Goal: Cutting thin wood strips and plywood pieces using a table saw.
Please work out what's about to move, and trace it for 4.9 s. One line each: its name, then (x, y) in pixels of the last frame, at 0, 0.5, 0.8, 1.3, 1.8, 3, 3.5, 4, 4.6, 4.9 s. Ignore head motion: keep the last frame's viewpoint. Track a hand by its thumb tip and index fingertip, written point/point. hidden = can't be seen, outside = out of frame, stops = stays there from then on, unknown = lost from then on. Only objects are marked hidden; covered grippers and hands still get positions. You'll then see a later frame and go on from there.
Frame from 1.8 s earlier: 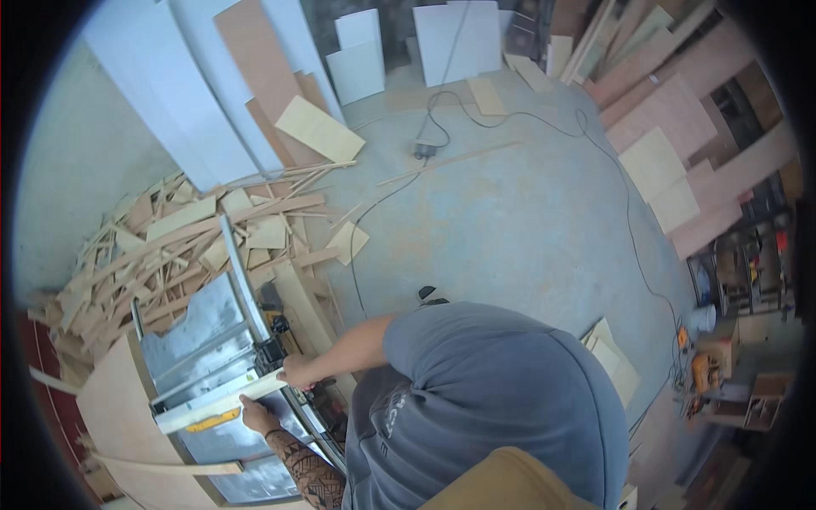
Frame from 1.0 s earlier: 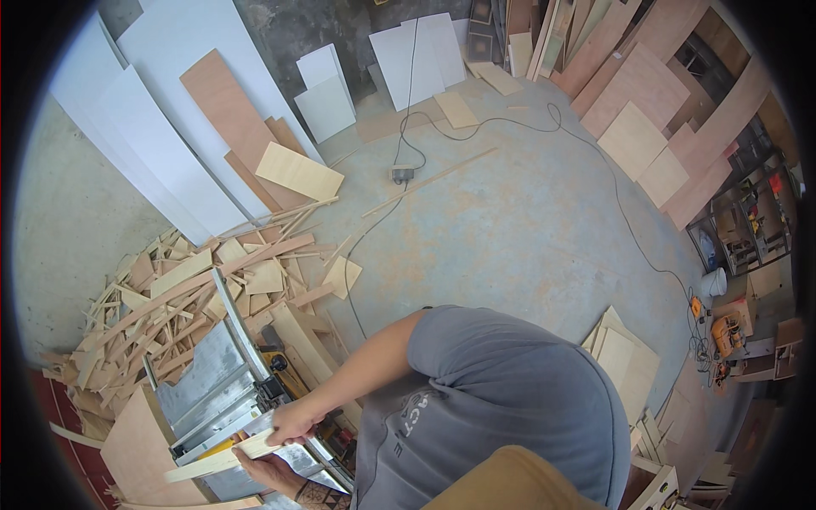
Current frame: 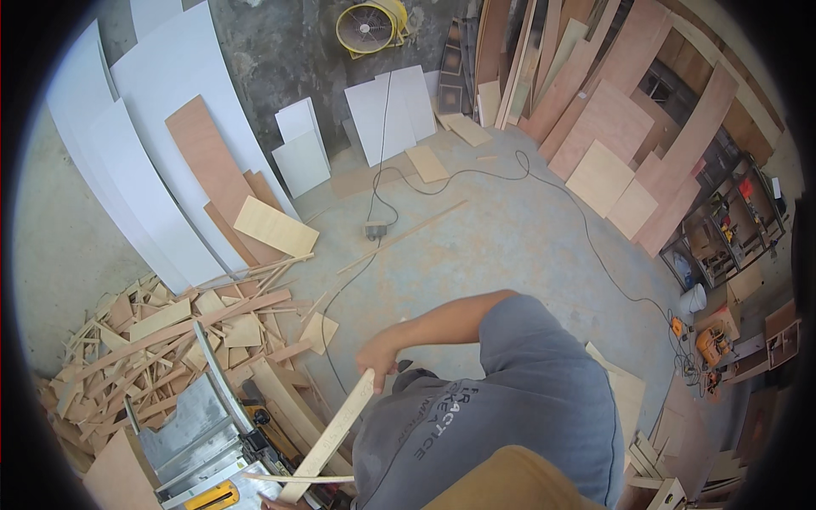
pale narrow wood strip: (329, 437) (310, 448) (303, 449) (297, 444) (295, 448) (269, 458) (254, 465) (248, 471) (236, 477) (217, 489)
left hand: (284, 485)/(268, 494) (289, 473)/(291, 479) (277, 467)/(280, 472) (277, 458)/(282, 462) (293, 466)/(284, 465) (270, 456)/(287, 462) (250, 469)/(263, 473) (240, 476)/(255, 480) (228, 478)/(246, 482) (246, 468)/(250, 461)
right hand: (384, 393)/(384, 380) (377, 407)/(381, 394) (374, 410)/(377, 396) (364, 411)/(370, 399) (363, 408)/(366, 394) (317, 433)/(329, 419) (295, 451)/(306, 436) (294, 435)/(309, 426) (278, 442)/(299, 438) (288, 447)/(304, 441)

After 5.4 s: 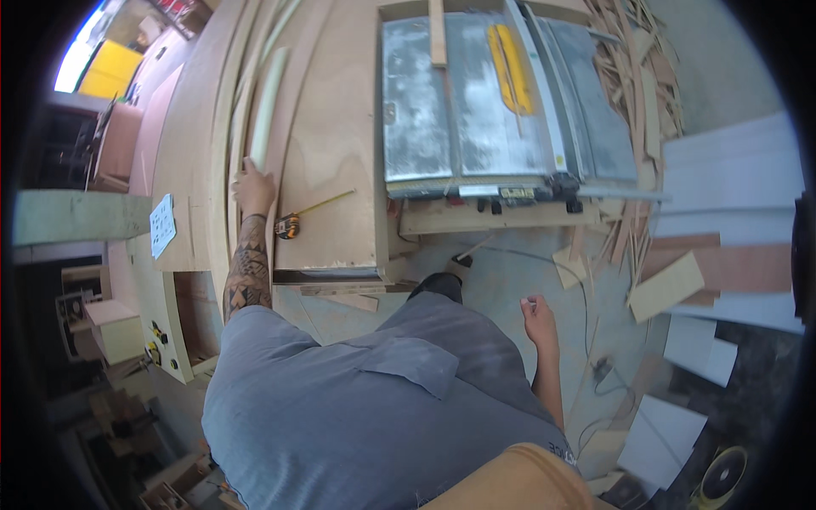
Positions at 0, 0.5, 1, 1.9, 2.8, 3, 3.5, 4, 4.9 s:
left hand: (276, 162)/(255, 155) (465, 224)/(469, 232) (554, 323)/(549, 322) (549, 449)/(550, 447) outside (559, 507)/(561, 504) outside outside outside
right hand: (524, 301)/(531, 302) (511, 403)/(503, 406) (420, 414)/(406, 406) (435, 470)/(430, 467) outside outside outside outside outside

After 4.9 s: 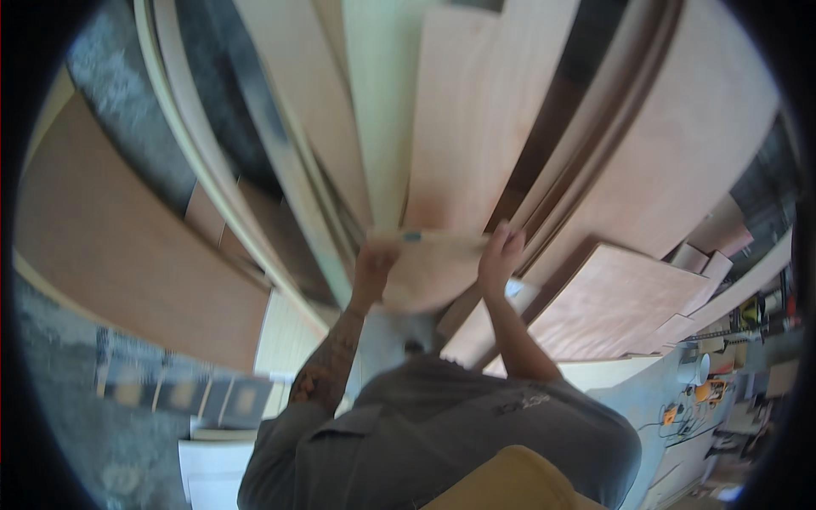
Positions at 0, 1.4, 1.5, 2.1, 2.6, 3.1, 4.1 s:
notched plywood panel: (431, 265) (330, 304) (325, 330) (326, 483) outside outside outside
left hand: (392, 255)/(390, 246) (273, 358)/(272, 347) (281, 394)/(276, 384) outside outside outside unknown
right hand: (505, 224)/(501, 235) (313, 224)/(311, 194) (302, 263)/(295, 231) outside outside outside unknown

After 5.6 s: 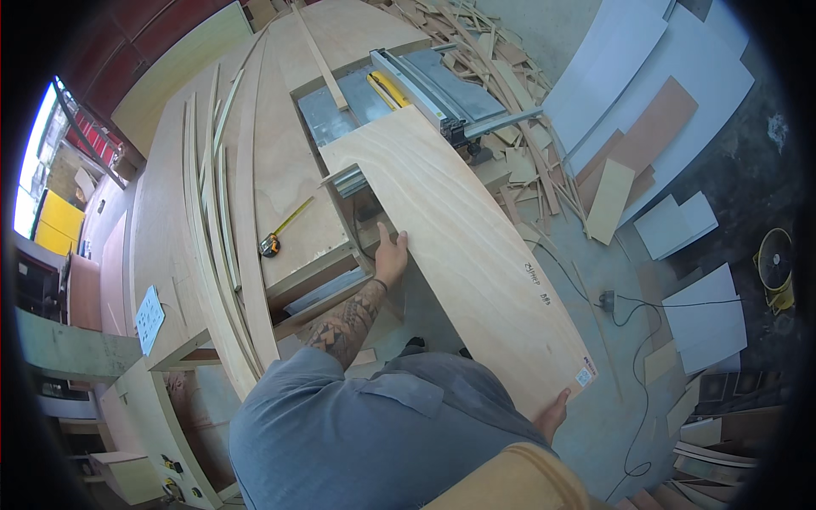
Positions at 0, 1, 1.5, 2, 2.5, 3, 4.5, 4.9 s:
notched plywood panel: (462, 249) (441, 220) (430, 203) (416, 179) (399, 168) (400, 160) (363, 116) (360, 111)
left hand: (402, 234)/(375, 224) (388, 203)/(367, 196) (377, 185)/(358, 178) (365, 159)/(347, 154) (354, 149)/(336, 146) (373, 173)/(353, 166) (391, 205)/(388, 181) (389, 198)/(381, 179)
right hand: (571, 390)/(558, 390) (555, 376)/(543, 374) (545, 355)/(531, 356) (511, 314)/(512, 312) (487, 287)/(493, 285) (475, 266)/(483, 270) (408, 167)/(427, 189) (408, 184)/(408, 200)

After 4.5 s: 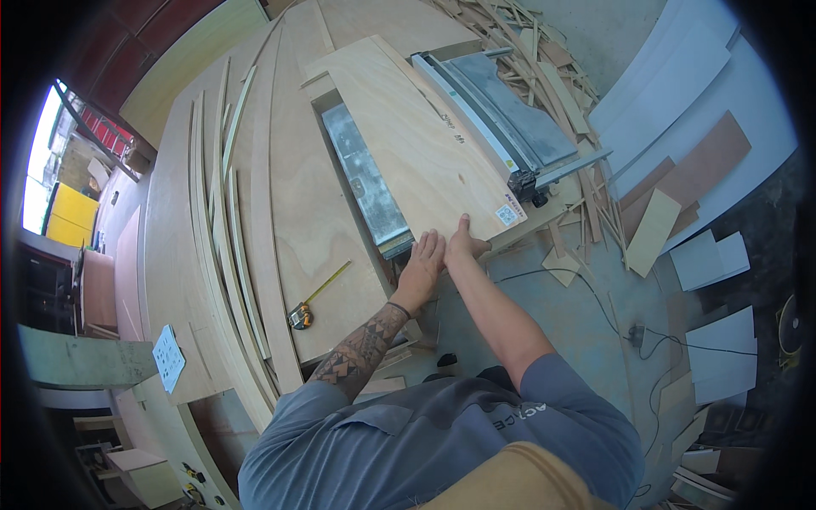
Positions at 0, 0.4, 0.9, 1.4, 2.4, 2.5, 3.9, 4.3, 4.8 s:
notched plywood panel: (411, 147) (406, 141) (401, 133) (388, 108) (377, 82) (376, 82) (371, 75) (379, 71) (368, 69)
plywood strip with printed lettering: hidden hidden hidden hidden hidden hidden (410, 74) (421, 72) (411, 38)
left hand: (443, 267)/(441, 239) (440, 255)/(432, 232) (429, 234)/(420, 212) (418, 203)/(408, 183) (398, 159)/(390, 143) (397, 158)/(390, 142) (395, 152)/(376, 140) (396, 150)/(377, 137) (401, 145)/(379, 133)
right hand: (464, 217)/(481, 241) (462, 237)/(459, 253) (440, 222)/(432, 236) (425, 192)/(421, 205) (406, 156)/(406, 165) (404, 155)/(405, 164) (412, 58)/(418, 57) (406, 73)/(414, 72) (395, 25)/(391, 28)

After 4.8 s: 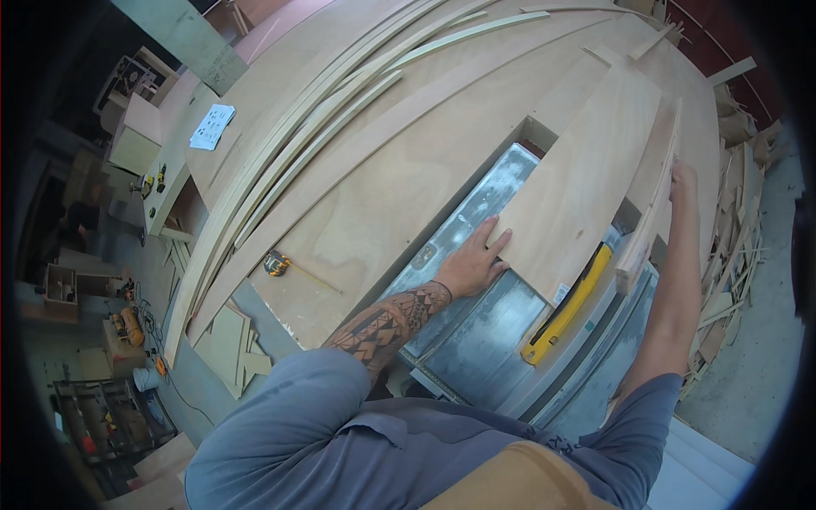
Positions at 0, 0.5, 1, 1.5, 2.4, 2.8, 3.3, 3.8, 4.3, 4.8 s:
notched plywood panel: (587, 172) (594, 177) (577, 168) (581, 162) (419, 324) (387, 419) (377, 438) (386, 434) (395, 432) (403, 424)
plywood strip with printed lettering: (657, 191) (494, 202) (247, 201) (234, 197) (203, 223) stops
left hand: (504, 268)/(508, 233) (441, 287)/(458, 257) (221, 269)/(212, 245) (207, 314)/(197, 297) (324, 344)/(336, 317) (389, 350)/(390, 314) (373, 387)/(381, 352) (371, 403)/(384, 373) (397, 383)/(406, 347) (415, 360)/(423, 325)
right hand: (664, 161)/(659, 157) (537, 145)/(541, 145) (512, 243)/(509, 236) (519, 230)/(518, 228) (347, 409)/(355, 396) (323, 500)/(336, 489) outside/(306, 505) outside/(300, 501) (308, 509)/(313, 502) (314, 505)/(318, 496)

